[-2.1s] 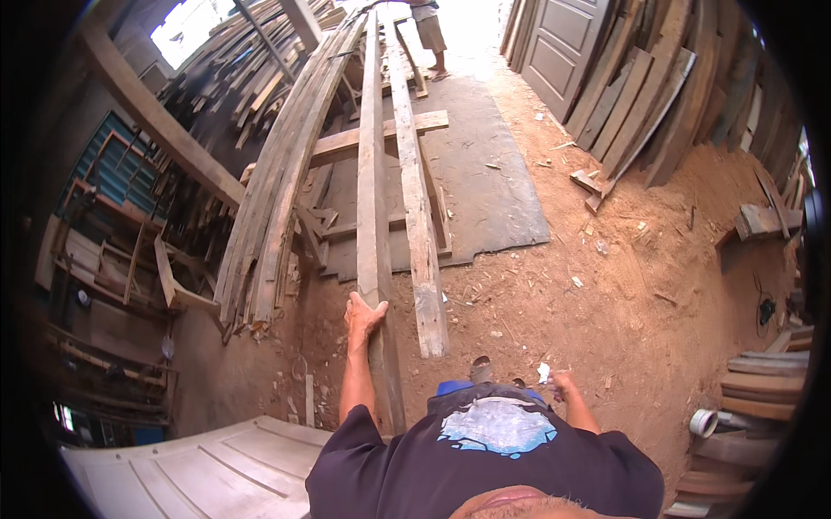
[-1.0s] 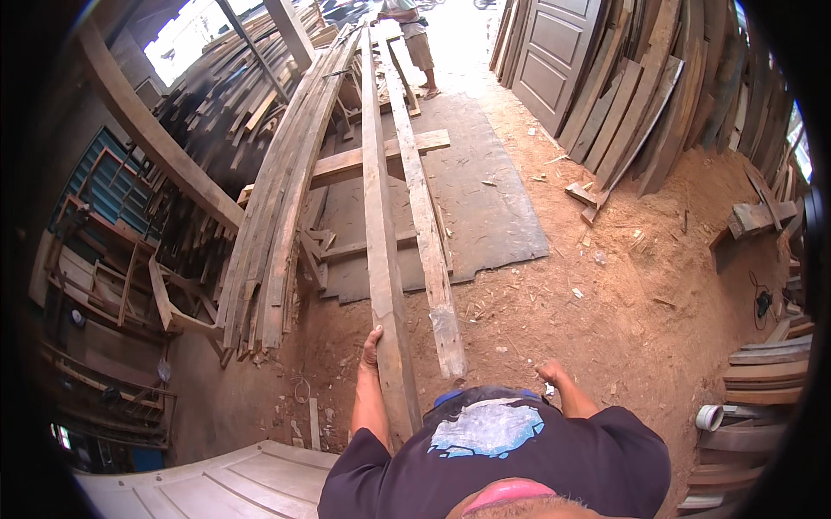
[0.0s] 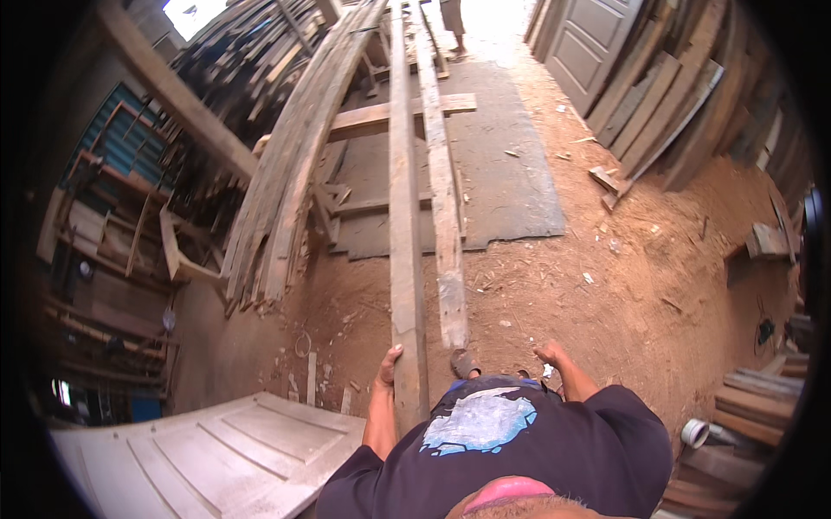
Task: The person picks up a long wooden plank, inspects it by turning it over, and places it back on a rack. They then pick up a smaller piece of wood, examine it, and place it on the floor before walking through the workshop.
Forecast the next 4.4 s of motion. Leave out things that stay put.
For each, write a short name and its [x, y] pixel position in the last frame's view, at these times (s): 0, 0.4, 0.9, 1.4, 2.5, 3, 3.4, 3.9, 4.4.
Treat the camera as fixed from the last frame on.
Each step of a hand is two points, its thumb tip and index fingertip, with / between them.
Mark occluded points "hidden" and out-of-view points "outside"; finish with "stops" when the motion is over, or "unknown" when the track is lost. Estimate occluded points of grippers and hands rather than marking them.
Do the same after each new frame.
long wooden beam with notched end: [403, 188] [400, 156] [407, 103] [411, 88] [402, 86] [387, 80] [395, 57] [397, 42] [394, 40]
left hand: [397, 348]/[413, 347] [394, 296]/[375, 277] [391, 252]/[365, 245] [374, 249]/[346, 246] [379, 167]/[370, 184] [367, 189]/[354, 204] [380, 126]/[360, 129] [390, 69]/[373, 70] [387, 69]/[374, 77]
right hand: [535, 352]/[542, 356] [513, 331]/[520, 335] [556, 326]/[558, 332] [586, 329]/[588, 336] [583, 225]/[582, 230] [572, 192]/[576, 198] [534, 110]/[535, 118] [551, 116]/[557, 123] [533, 114]/[538, 121]

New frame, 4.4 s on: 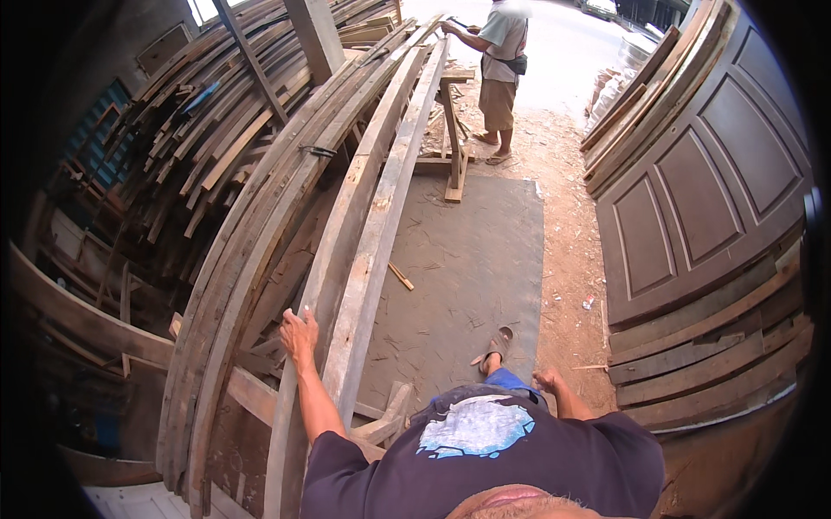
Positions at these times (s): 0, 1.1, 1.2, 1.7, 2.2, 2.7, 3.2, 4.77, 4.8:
long wooden beam with notched end: [345, 218] [363, 182] [361, 191] [359, 204] [352, 208] [346, 228] stops
left hand: [307, 310]/[290, 312] [288, 328]/[279, 343] [287, 324]/[279, 339] [285, 335]/[274, 345] [335, 254]/[322, 260] [333, 246]/[324, 259] [334, 240]/[325, 256] [357, 233]/[318, 247] [356, 232]/[316, 247]
right hand: [532, 374]/[535, 381] [497, 263]/[500, 267] [489, 233]/[491, 238] [380, 169]/[375, 160] [354, 192]/[348, 183] [353, 190]/[350, 184] [343, 184]/[345, 180] [337, 202]/[338, 201] [334, 208]/[333, 208]

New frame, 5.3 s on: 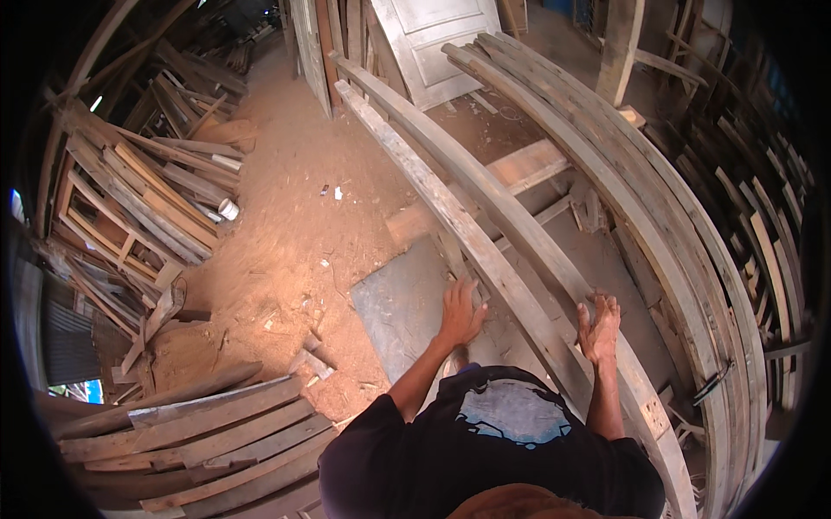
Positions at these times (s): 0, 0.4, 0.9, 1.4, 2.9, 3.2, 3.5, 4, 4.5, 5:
long wooden beam with notched end: [567, 282] [707, 477] stops
left hand: [483, 304]/[472, 281] [443, 331]/[442, 320] [398, 349]/[392, 358] [348, 321]/[352, 322] [315, 223]/[319, 232] [305, 214]/[310, 223] [292, 195]/[299, 199] [263, 218]/[267, 222] [247, 242]/[253, 243] [242, 254]/[244, 254]
right hand: [583, 307]/[592, 296] [456, 238]/[464, 226] [364, 267]/[366, 257] [319, 250]/[324, 245] [350, 157]/[350, 158] [323, 142]/[324, 143] [313, 157]/[316, 159] [295, 167]/[298, 164] [253, 188]/[256, 187] [208, 237]/[211, 237]

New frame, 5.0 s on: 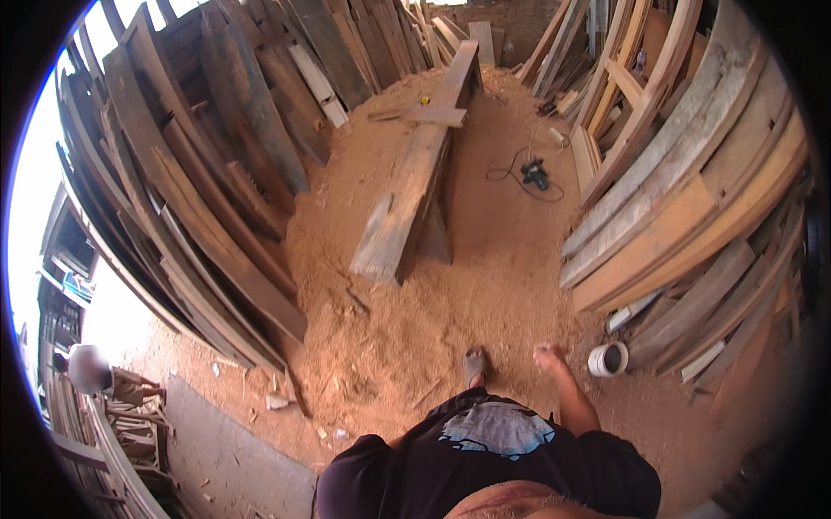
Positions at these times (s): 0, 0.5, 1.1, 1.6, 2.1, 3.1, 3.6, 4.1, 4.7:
short reddish-brown wooden board: [428, 115] [428, 115] [428, 115] [428, 115] [428, 127] [456, 65] [459, 61] [464, 53] [457, 54]
left hand: [430, 419]/[427, 422] [455, 244]/[457, 247] [454, 187]/[453, 196] [447, 142]/[446, 159] [437, 141]/[441, 146] [459, 82]/[456, 88] [459, 78]/[459, 85] [453, 87]/[453, 95] [464, 103]/[468, 106]
right hand: [536, 348]/[536, 351] [565, 338]/[565, 345] [539, 170]/[539, 174] [547, 188]/[548, 192] [550, 190]/[552, 194] [474, 75]/[472, 82] [462, 74]/[467, 81] [469, 65]/[476, 69] [465, 67]/[464, 64]

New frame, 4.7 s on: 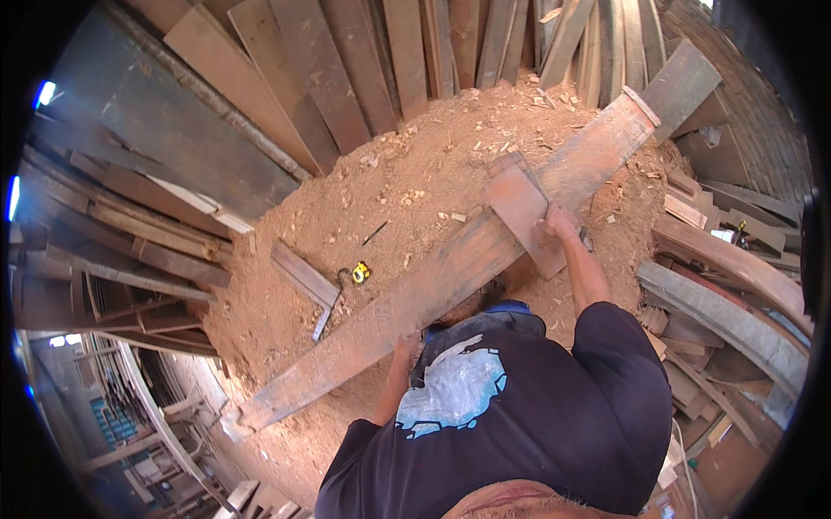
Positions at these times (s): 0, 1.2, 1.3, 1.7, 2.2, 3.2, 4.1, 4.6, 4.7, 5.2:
left hand: [419, 332]/[421, 338] [409, 349]/[415, 356] [405, 360]/[411, 367] [387, 423]/[397, 427] [434, 424]/[441, 421] [372, 450]/[376, 448] [334, 486]/[336, 484] [324, 489]/[328, 487] [324, 489]/[328, 488] [302, 507]/[303, 506]
right hand: [536, 224]/[554, 200] [473, 259]/[478, 228] [441, 285]/[442, 263] [369, 357]/[373, 346] [342, 414]/[347, 403] outside [287, 426]/[287, 424] [277, 467]/[277, 464] [279, 455]/[279, 454] [278, 459]/[280, 457]

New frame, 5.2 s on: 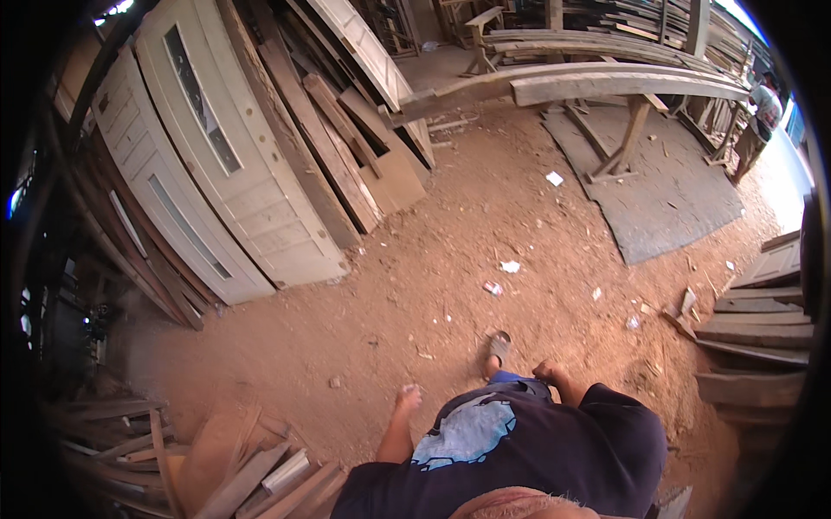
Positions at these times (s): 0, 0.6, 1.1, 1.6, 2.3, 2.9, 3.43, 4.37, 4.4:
long wooden beam with notched end: [571, 70] [571, 70] [571, 70] [571, 70] [540, 74] [523, 64] [489, 37] [458, 27] [459, 27]
left hand: [414, 384]/[418, 386] [416, 330]/[418, 335] [385, 175]/[368, 162] [392, 134]/[382, 113] [407, 131]/[411, 146] [410, 125]/[416, 141] [393, 95]/[404, 113] [378, 74]/[403, 91] [376, 75]/[402, 91]
right hand: [538, 379]/[535, 378] [493, 267]/[498, 270] [519, 284]/[522, 285] [496, 217]/[498, 217] [459, 135]/[459, 149] [451, 118]/[439, 123] [447, 85]/[444, 85] [453, 72]/[452, 69] [453, 75]/[452, 72]

